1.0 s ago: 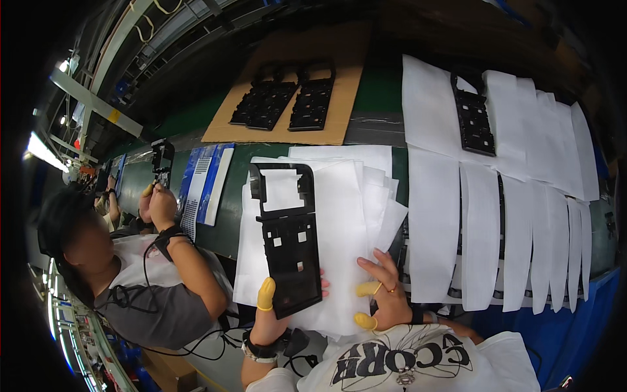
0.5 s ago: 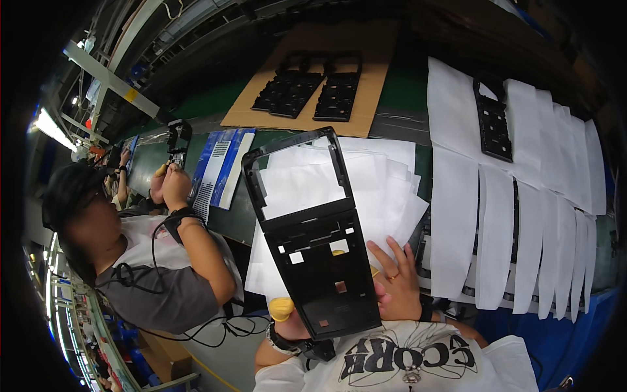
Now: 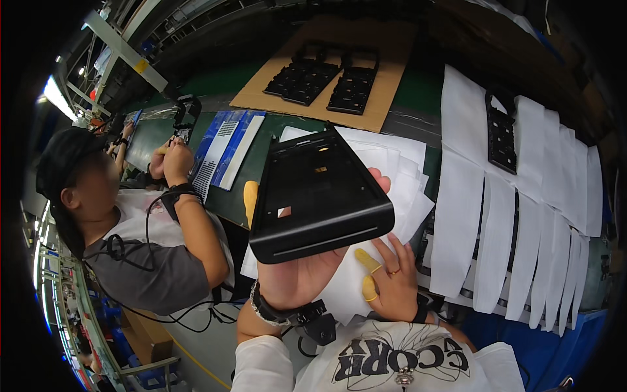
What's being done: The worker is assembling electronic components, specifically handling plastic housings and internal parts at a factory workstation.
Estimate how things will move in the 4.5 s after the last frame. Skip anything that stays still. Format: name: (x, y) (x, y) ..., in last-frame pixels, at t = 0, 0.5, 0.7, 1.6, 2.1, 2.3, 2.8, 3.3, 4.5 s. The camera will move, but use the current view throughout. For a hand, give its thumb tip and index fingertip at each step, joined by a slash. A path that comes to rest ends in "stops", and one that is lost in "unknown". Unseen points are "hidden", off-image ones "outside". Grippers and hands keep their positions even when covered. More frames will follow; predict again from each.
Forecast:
black plastic housing: (318, 191) (298, 180) (280, 196) (378, 96) (371, 85) (344, 74) stops
black plastic housing: (501, 134) (501, 134) (501, 134) (501, 134) (501, 134) (501, 134) (501, 134) (493, 115) (495, 113)
left hand: (273, 195)/(344, 160) (270, 211)/(309, 192) (288, 253)/(299, 257) (359, 124)/(352, 91) (367, 112)/(360, 103) (342, 97)/(330, 94) (467, 343)/(454, 325) (507, 148)/(502, 139) (489, 61)/(495, 81)

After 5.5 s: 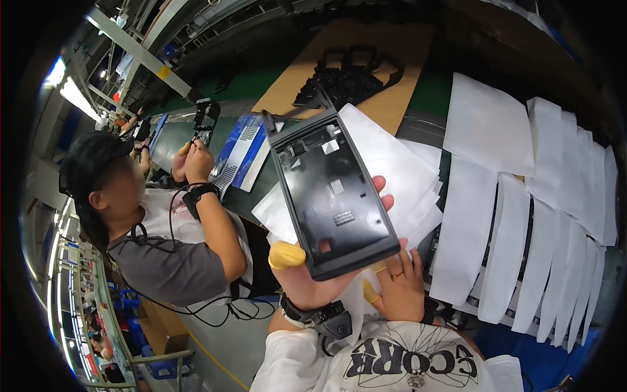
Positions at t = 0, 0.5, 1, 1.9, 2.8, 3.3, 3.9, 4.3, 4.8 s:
black plastic housing: (326, 186) (308, 201) (295, 188) (396, 102) (357, 89) stops
white foam sheet: (490, 125) (490, 125) (490, 125) (490, 125) (446, 64) (462, 26) (315, 285) (329, 272) (329, 220)
left hand: (259, 248)/(336, 168) (279, 259)/(342, 223) (279, 296)/(297, 242) (390, 130)/(377, 126) (440, 105)/(438, 101) (406, 110)/(407, 110) (340, 298)/(347, 263) (342, 252)/(308, 202) (315, 210)/(280, 155)
right hand: (365, 283)/(369, 255) (364, 287)/(368, 258) (361, 287)/(365, 257) (357, 283)/(360, 256) (371, 282)/(375, 254) (365, 281)/(368, 251) (376, 276)/(385, 245) (379, 285)/(391, 245) (362, 290)/(371, 257)

